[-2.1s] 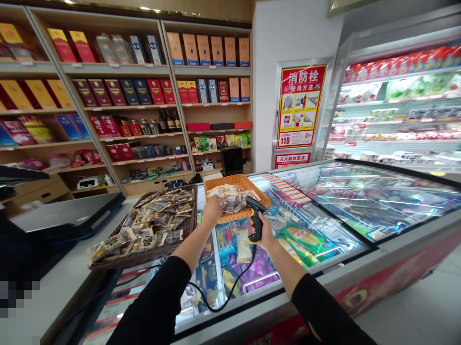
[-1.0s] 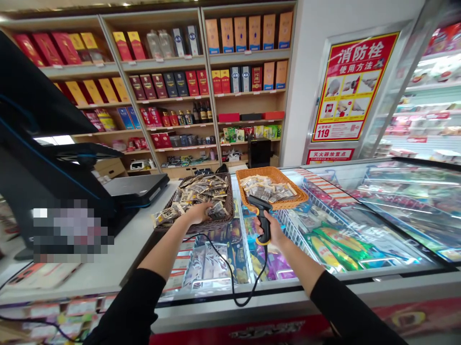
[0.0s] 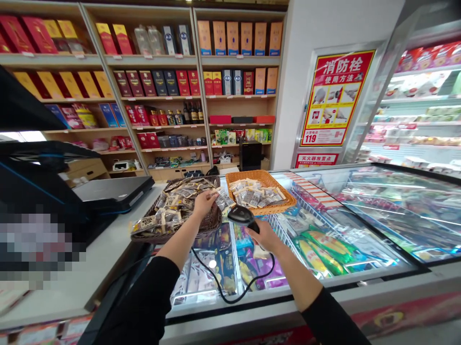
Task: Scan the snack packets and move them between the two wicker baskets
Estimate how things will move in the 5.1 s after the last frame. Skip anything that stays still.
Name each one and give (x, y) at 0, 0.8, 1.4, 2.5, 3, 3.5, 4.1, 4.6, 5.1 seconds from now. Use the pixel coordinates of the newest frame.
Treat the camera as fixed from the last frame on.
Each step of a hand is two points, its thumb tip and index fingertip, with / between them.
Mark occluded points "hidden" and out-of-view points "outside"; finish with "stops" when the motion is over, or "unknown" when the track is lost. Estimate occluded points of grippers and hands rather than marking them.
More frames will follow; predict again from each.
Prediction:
black and yellow barcode scanner: (246, 218) (268, 218) (286, 210) (257, 221) (256, 221) (256, 221) (255, 211) (250, 214) (260, 215)
clear snack packet: (223, 201) (226, 194) (255, 186) hidden hidden hidden hidden hidden hidden
clear snack packet: hidden hidden hidden (194, 215) (203, 194) (218, 203) (225, 192) (227, 196) (230, 192)
left hand: (219, 195)/(217, 196) (223, 192)/(223, 191) (252, 185)/(250, 185) (194, 225)/(193, 214) (204, 198)/(202, 196) (213, 202)/(215, 204) (227, 194)/(225, 191) (228, 195)/(227, 193) (231, 195)/(229, 192)
right hand: (246, 230)/(249, 232) (266, 214)/(262, 216) (289, 204)/(283, 211) (256, 215)/(252, 222) (256, 215)/(251, 221) (257, 214)/(253, 223) (252, 219)/(254, 225) (247, 223)/(249, 226) (259, 214)/(257, 219)

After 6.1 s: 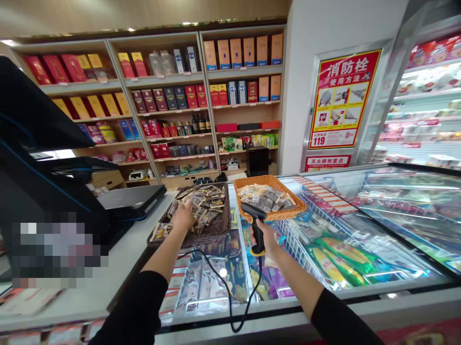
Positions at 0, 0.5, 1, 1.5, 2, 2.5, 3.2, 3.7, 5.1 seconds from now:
black and yellow barcode scanner: (256, 225) (256, 231) (256, 228) (258, 226) (251, 224) (253, 225) (292, 215) (275, 218) (261, 228)
clear snack packet: hidden (212, 216) (213, 215) (217, 197) (225, 201) (224, 202) (261, 200) hidden hidden
left hand: (198, 217)/(192, 202) (208, 217)/(210, 215) (213, 220)/(213, 213) (215, 190)/(215, 191) (226, 204)/(226, 201) (226, 203)/(226, 202) (265, 207)/(263, 200) (210, 213)/(210, 214) (215, 217)/(214, 212)
right hand: (258, 219)/(253, 225) (256, 224)/(251, 229) (256, 223)/(251, 227) (259, 221)/(253, 224) (249, 232)/(250, 235) (250, 229)/(251, 233) (296, 211)/(287, 212) (277, 215)/(269, 216) (262, 221)/(258, 229)

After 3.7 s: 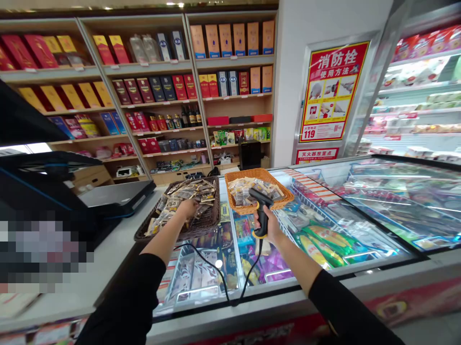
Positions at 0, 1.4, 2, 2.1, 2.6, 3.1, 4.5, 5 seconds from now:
black and yellow barcode scanner: (262, 209) (249, 219) (244, 213) (240, 214) (241, 214) (275, 210) (246, 220) (246, 221)
clear snack packet: hidden (204, 207) (215, 195) (214, 196) (215, 197) (244, 193) hidden hidden
left hand: (200, 208)/(200, 208) (205, 212)/(204, 207) (216, 194)/(214, 191) (215, 194)/(214, 192) (216, 195)/(214, 192) (244, 197)/(239, 194) unknown
right hand: (264, 206)/(257, 208) (250, 213)/(246, 220) (242, 221)/(244, 223) (240, 223)/(242, 225) (239, 222)/(241, 225) (277, 205)/(270, 208) (247, 215)/(241, 218) (247, 215)/(241, 217)

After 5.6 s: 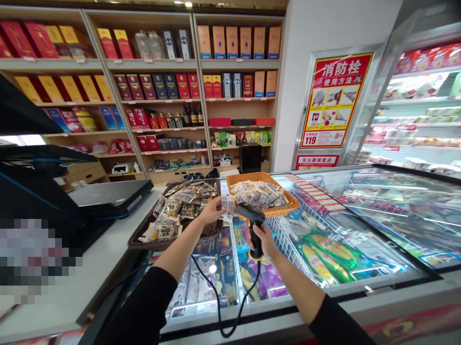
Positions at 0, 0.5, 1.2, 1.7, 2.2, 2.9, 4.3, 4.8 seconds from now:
black and yellow barcode scanner: (254, 226) (256, 222) (250, 220) (253, 222) (290, 218) (288, 219) (253, 226) (256, 217)
clear snack packet: (227, 206) (231, 207) (228, 201) (228, 200) (257, 198) hidden hidden hidden
clear snack packet: hidden hidden hidden hidden hidden hidden (168, 194) (226, 192)
left hand: (230, 210)/(230, 201) (230, 211)/(230, 202) (227, 205)/(221, 205) (227, 206)/(222, 205) (252, 203)/(254, 199) (232, 199)/(234, 195) (175, 196)/(168, 191) (225, 188)/(226, 190)
right hand: (253, 225)/(250, 229) (253, 225)/(254, 233) (248, 222)/(245, 223) (253, 222)/(250, 223) (294, 215)/(285, 217) (292, 215)/(284, 219) (254, 222)/(248, 225) (254, 222)/(254, 228)

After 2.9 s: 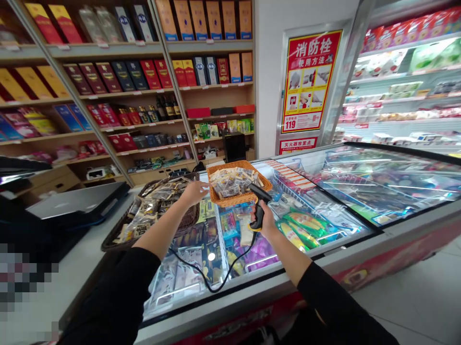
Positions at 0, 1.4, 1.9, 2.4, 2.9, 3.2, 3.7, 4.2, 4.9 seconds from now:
black and yellow barcode scanner: (259, 204) (227, 215) (229, 207) (228, 207) (229, 206) (229, 206) (229, 207) (255, 206) (262, 204)
clear snack packet: hidden (139, 195) (201, 186) (204, 191) (203, 186) (210, 189) (211, 190) (221, 189) hidden
left hand: (208, 192)/(211, 187) (146, 197)/(140, 192) (199, 183)/(202, 183) (207, 195)/(204, 185) (205, 194)/(204, 186) (208, 195)/(205, 193) (208, 196)/(203, 195) (215, 189)/(216, 187) (232, 189)/(234, 183)
right hand: (261, 200)/(256, 204) (227, 211)/(223, 215) (227, 211)/(228, 216) (224, 213)/(226, 222) (226, 211)/(227, 219) (226, 211)/(226, 218) (227, 211)/(225, 213) (255, 200)/(251, 206) (264, 199)/(260, 204)

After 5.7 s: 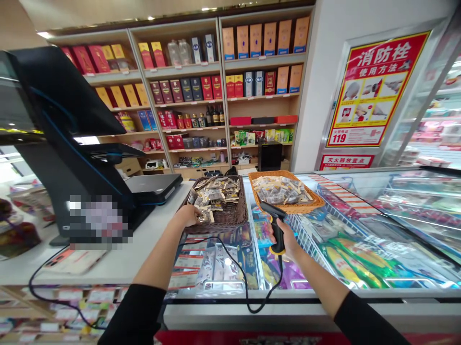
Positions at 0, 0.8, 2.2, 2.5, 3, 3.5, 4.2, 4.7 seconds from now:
black and yellow barcode scanner: (276, 223) (285, 216) (292, 214) (320, 218) (316, 216) (306, 216) (292, 216) (293, 218)
clear snack packet: (205, 216) (248, 186) (256, 192) (273, 191) (271, 191) hidden hidden hidden
clear snack packet: hidden hidden hidden hidden hidden (214, 196) (229, 202) (245, 199)
left hand: (199, 223)/(201, 216) (251, 194)/(249, 191) (255, 199)/(253, 197) (267, 192)/(268, 186) (262, 198)/(262, 186) (210, 201)/(206, 195) (225, 199)/(221, 196) (247, 205)/(243, 192)
right hand: (276, 219)/(269, 221) (286, 213)/(280, 216) (294, 211)/(289, 219) (324, 212)/(316, 216) (320, 212)/(313, 217) (306, 214)/(302, 218) (294, 214)/(289, 216) (294, 214)/(291, 219)

